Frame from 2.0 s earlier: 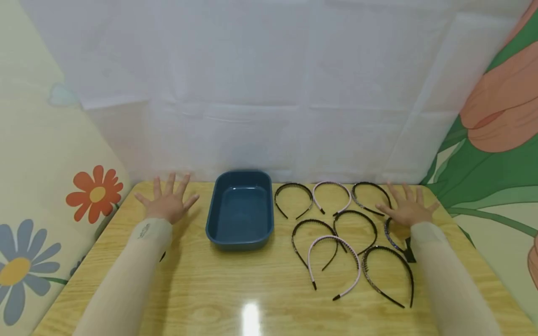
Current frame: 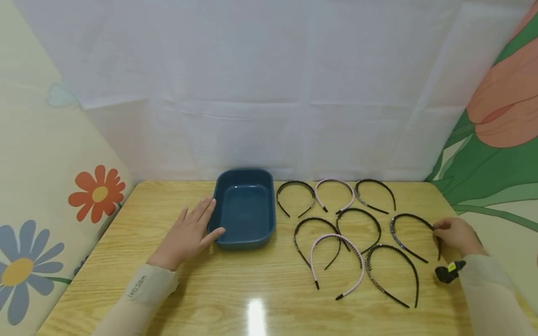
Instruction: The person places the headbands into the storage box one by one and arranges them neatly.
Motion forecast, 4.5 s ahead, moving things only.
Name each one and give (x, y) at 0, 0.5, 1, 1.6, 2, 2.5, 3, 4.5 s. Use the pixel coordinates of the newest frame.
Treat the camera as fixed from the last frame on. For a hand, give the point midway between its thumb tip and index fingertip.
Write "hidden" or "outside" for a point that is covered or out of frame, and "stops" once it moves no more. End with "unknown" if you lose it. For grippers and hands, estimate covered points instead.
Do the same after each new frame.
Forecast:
black toothed headband with beads: (415, 237) (417, 238) (418, 230) (419, 220) (409, 206) (385, 198) (359, 194) (282, 195)

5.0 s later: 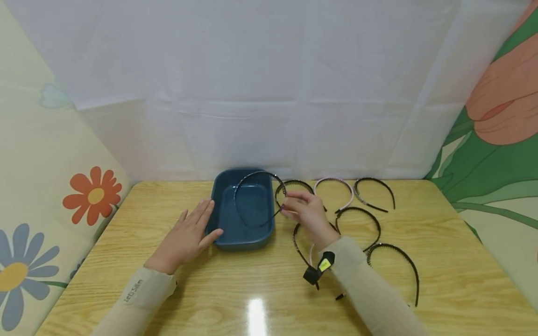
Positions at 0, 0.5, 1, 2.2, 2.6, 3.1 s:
black toothed headband with beads: hidden (246, 202) (240, 209) (243, 220) stops

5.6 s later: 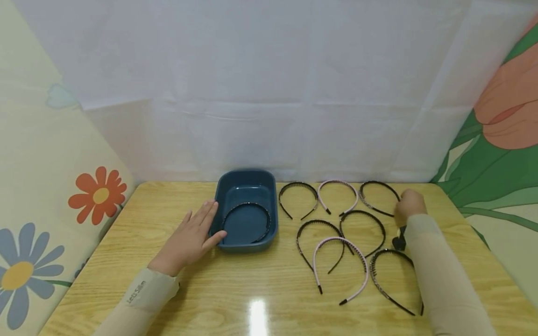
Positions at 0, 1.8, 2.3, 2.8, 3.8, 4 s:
black toothed headband with rhinestones: (380, 198) (382, 194) (378, 187) (365, 181) (334, 179) (327, 180)
right hand: (382, 205) (380, 194) (375, 188) (364, 185) (336, 188) (330, 189)

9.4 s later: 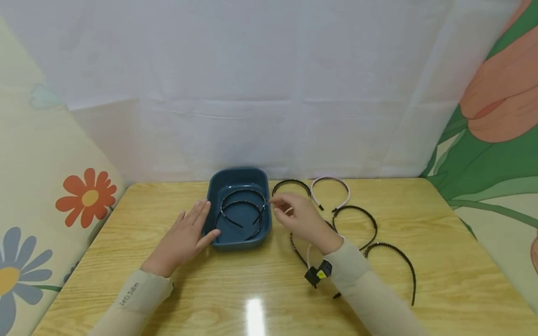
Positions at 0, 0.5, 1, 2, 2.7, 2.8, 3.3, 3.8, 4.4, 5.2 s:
black toothed headband with beads: (390, 273) (390, 273) (390, 273) (389, 274) (392, 273) (391, 273) (390, 273) (388, 264) (369, 243) (344, 218)
right hand: (254, 204) (290, 210) (326, 225) (365, 246) (370, 245) (371, 245) (373, 243) (375, 237) (364, 222) (345, 202)

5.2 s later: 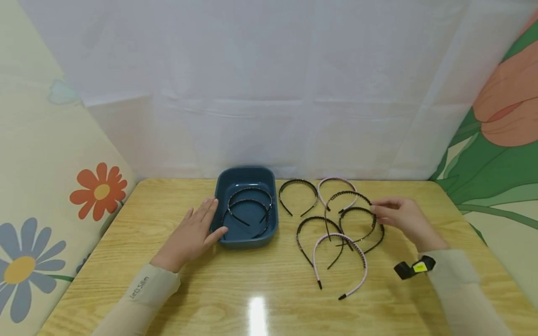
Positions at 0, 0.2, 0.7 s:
black toothed headband with beads: (351, 219) (343, 214) (326, 211)
right hand: (352, 204) (346, 200) (330, 198)

